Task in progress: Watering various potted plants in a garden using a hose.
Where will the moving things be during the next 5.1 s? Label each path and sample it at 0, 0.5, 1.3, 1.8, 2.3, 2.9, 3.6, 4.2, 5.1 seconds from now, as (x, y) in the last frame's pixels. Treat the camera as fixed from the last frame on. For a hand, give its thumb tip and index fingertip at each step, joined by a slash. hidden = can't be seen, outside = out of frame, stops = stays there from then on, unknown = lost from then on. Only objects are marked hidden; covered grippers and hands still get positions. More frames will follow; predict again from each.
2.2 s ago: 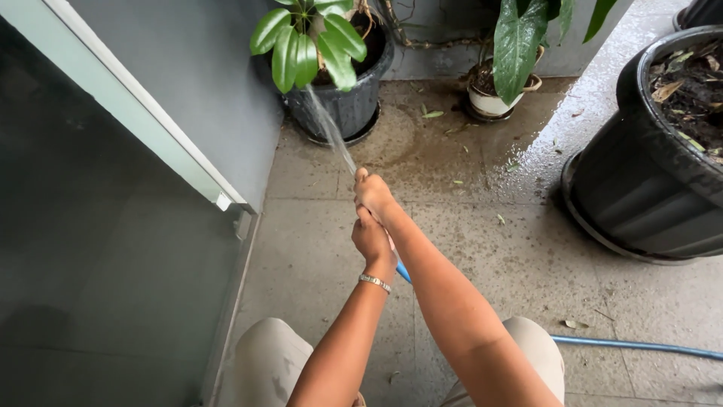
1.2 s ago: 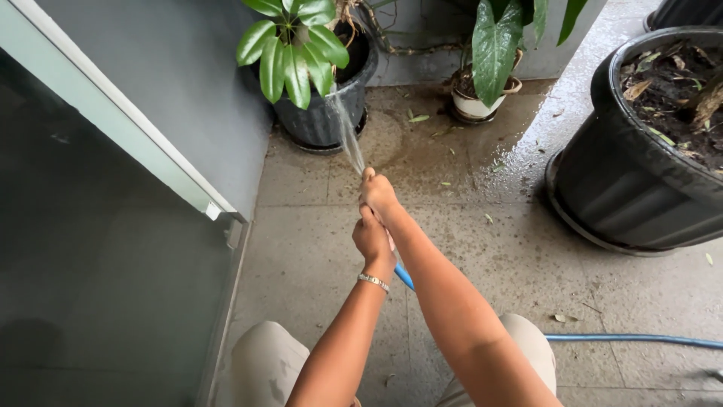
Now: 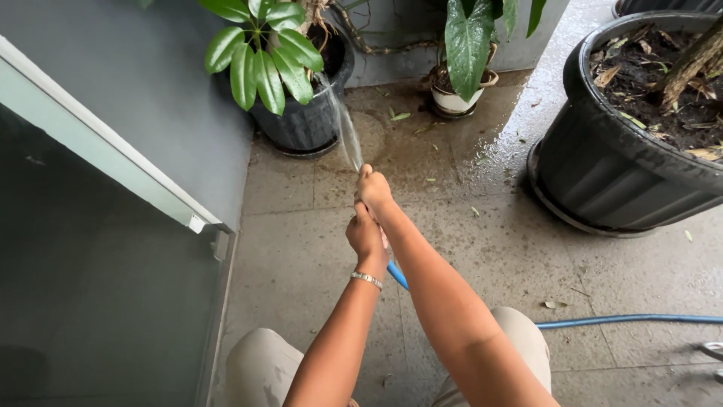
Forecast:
blue garden hose: (395, 272) (407, 278) (470, 304) outside hidden hidden hidden hidden hidden
left hand: (361, 201)/(378, 218) (382, 200)/(397, 216) (493, 206)/(499, 222) outside unknown
right hand: (364, 171)/(358, 191) (387, 168)/(374, 187) (505, 173)/(479, 194) outside unknown

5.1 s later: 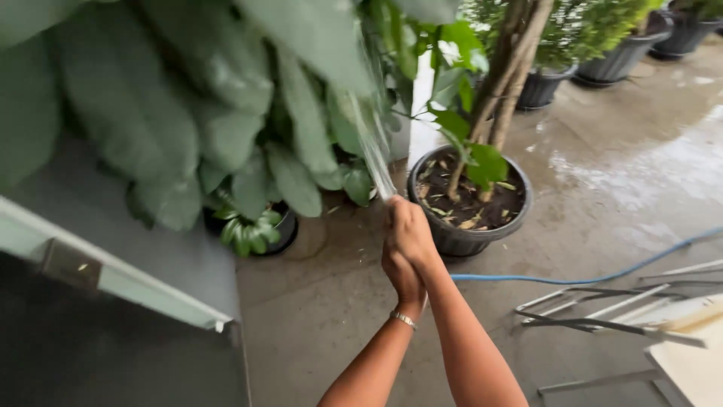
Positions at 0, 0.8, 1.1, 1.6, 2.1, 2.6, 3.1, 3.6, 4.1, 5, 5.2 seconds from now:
blue garden hose: (458, 277) (435, 333) (436, 322) (445, 317) (480, 316) (518, 280) (512, 329) outside outside outside outside
left hand: (393, 242)/(407, 232) (366, 308)/(380, 297) (372, 302)/(384, 290) (382, 290)/(395, 286) (422, 281)/(437, 280) (449, 243)/(468, 243) (435, 266)/(450, 269) (377, 347)/(394, 342) (384, 391)/(405, 379) (376, 405)/(398, 387) (385, 388)/(400, 373)
right hand: (396, 200)/(386, 222) (345, 267)/(350, 290) (346, 260)/(351, 284) (381, 247)/(376, 268) (429, 238)/(422, 260) (476, 205)/(459, 235) (437, 222)/(432, 242) (379, 314)/(370, 341) (370, 390)/outside (364, 351)/(360, 373) (387, 324)/(377, 348)

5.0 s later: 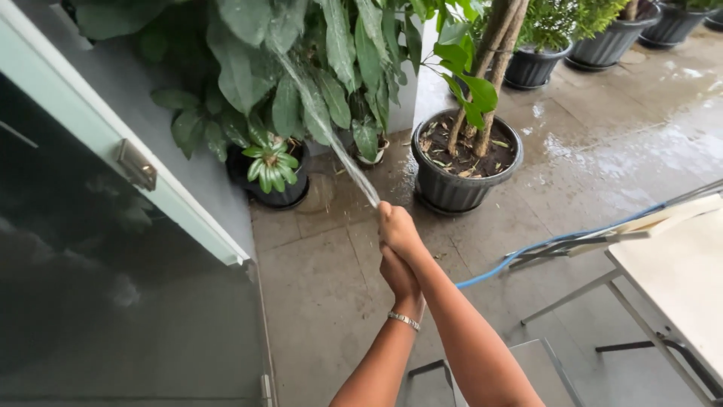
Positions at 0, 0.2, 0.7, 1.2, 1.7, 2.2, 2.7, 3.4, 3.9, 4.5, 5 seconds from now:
blue garden hose: (462, 285) (459, 281) (420, 255) (395, 246) (378, 232) (345, 204) (353, 218) (385, 209) (428, 203) (508, 292) (468, 323)
left hand: (389, 244)/(405, 241) (397, 230)/(407, 229) (360, 229)/(374, 225) (320, 217)/(335, 214) (297, 206)/(313, 204) (265, 176)/(278, 175) (273, 189)/(293, 192) (368, 162)/(382, 172) (409, 154)/(421, 158) (428, 231)/(448, 218) (393, 273)/(397, 280)
right hand: (381, 205)/(377, 228) (398, 195)/(389, 216) (352, 190)/(349, 211) (318, 185)/(318, 204) (295, 177)/(297, 196) (266, 152)/(274, 170) (281, 177)/(283, 196) (377, 148)/(371, 162) (418, 124)/(410, 145) (442, 190)/(433, 217) (396, 226)/(392, 256)

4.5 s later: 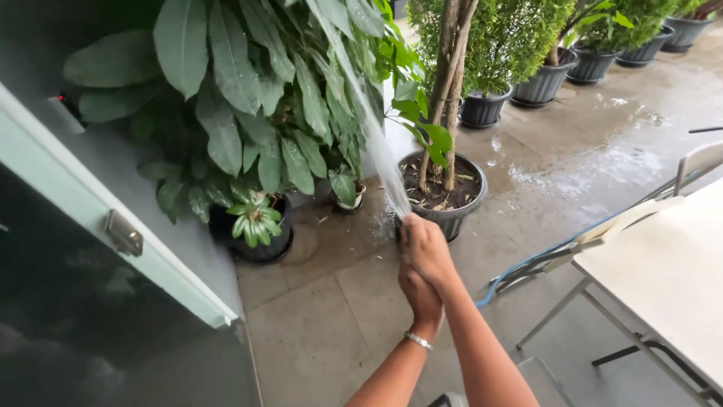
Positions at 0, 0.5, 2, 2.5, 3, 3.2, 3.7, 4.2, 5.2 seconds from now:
blue garden hose: (481, 303) (451, 337) (424, 264) (451, 248) (485, 152) (505, 146) (541, 90) (668, 57) outside
left hand: (405, 258)/(421, 245) (378, 301)/(383, 307) (415, 217)/(424, 242) (449, 189)/(457, 206) (499, 87)/(503, 101) (517, 60)/(522, 76) (555, 30)/(562, 45) (615, 10)/(617, 24) outside
right hand: (409, 219)/(405, 244) (373, 255)/(373, 282) (416, 217)/(418, 224) (454, 182)/(451, 190) (505, 84)/(492, 97) (523, 60)/(512, 70) (556, 34)/(545, 46) (611, 23)/(599, 34) outside

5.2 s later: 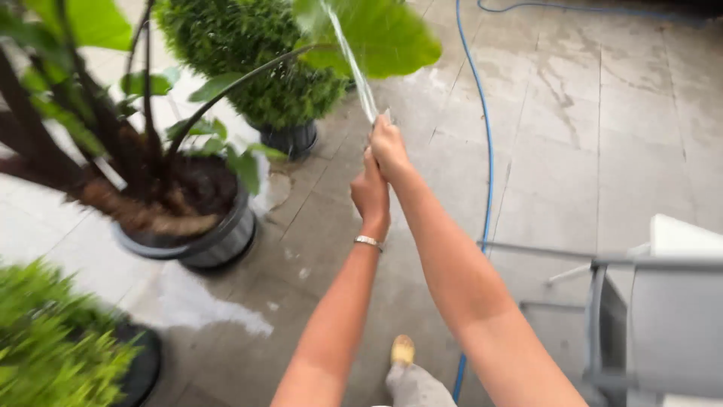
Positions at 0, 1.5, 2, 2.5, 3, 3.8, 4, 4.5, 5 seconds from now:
blue garden hose: (485, 237) outside outside outside outside outside outside outside outside
left hand: (370, 150)/(390, 177) outside outside outside outside outside outside outside outside
right hand: (373, 119)/(363, 137) outside outside outside outside outside outside outside outside

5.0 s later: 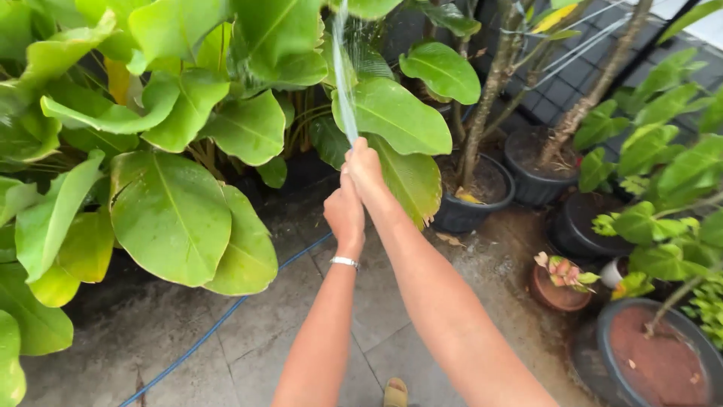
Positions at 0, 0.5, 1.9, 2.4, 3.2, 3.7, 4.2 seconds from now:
blue garden hose: (226, 315) (295, 254) outside (215, 360) (485, 284) (382, 227) (470, 222)
left hand: (351, 170)/(370, 196) (410, 164)/(417, 187) (105, 385)/(162, 370) (370, 216)/(375, 243) (511, 182)/(502, 204) (550, 169)/(540, 192) outside
right hand: (353, 145)/(340, 161) (414, 151)/(400, 163) (81, 342)/(84, 376) (360, 200)/(359, 199) (482, 177)/(471, 183) (541, 166)/(518, 172) outside/(710, 245)

